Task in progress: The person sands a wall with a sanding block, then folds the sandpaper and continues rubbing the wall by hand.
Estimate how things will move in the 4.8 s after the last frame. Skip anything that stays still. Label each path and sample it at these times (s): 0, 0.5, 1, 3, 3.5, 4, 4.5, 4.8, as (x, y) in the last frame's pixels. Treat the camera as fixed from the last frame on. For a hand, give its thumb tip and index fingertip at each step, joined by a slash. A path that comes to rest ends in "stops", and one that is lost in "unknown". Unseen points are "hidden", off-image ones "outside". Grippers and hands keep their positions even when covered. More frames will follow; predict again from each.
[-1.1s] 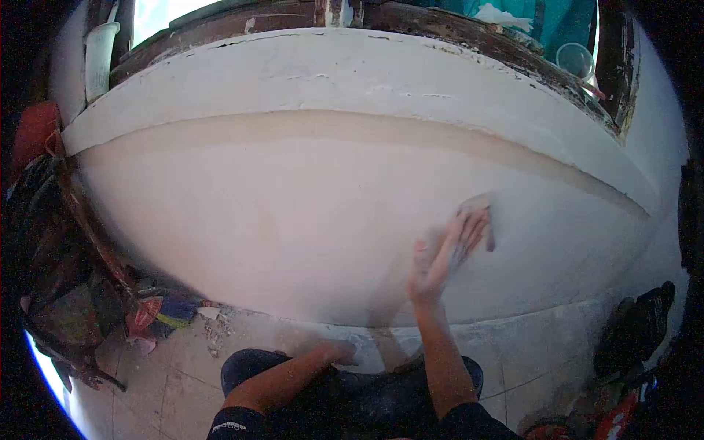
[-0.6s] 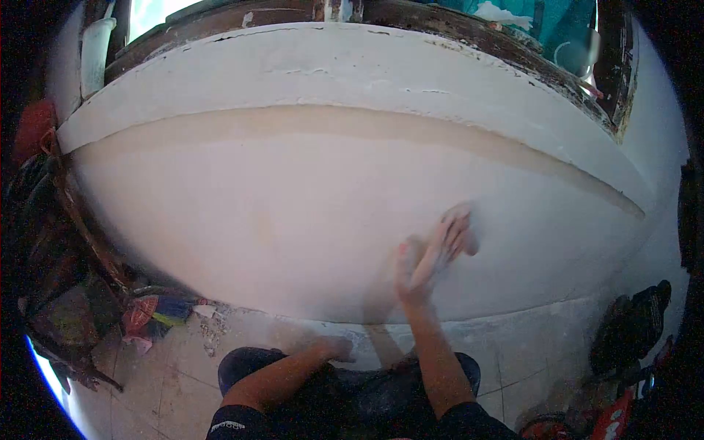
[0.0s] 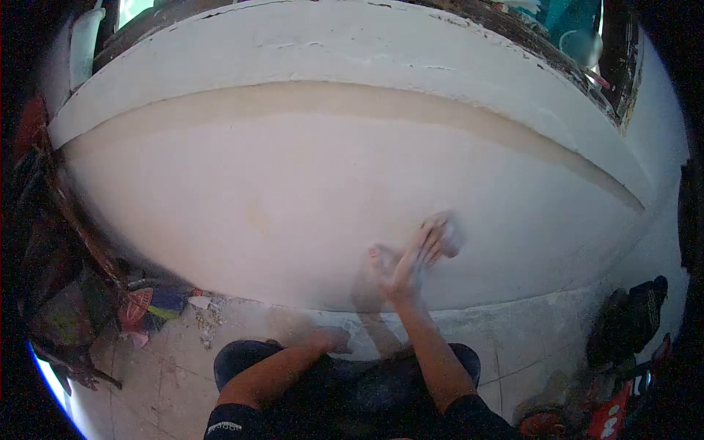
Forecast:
small folded piece of sandpaper: (441, 223) (476, 198) (490, 185) (424, 226) (461, 199) (440, 218) (439, 222) (435, 213)
right hand: (382, 246)/(433, 217) (409, 232)/(461, 202) (425, 224)/(474, 190) (372, 255)/(416, 226) (395, 231)/(446, 204) (382, 248)/(430, 216) (380, 251)/(427, 220) (378, 248)/(423, 214)

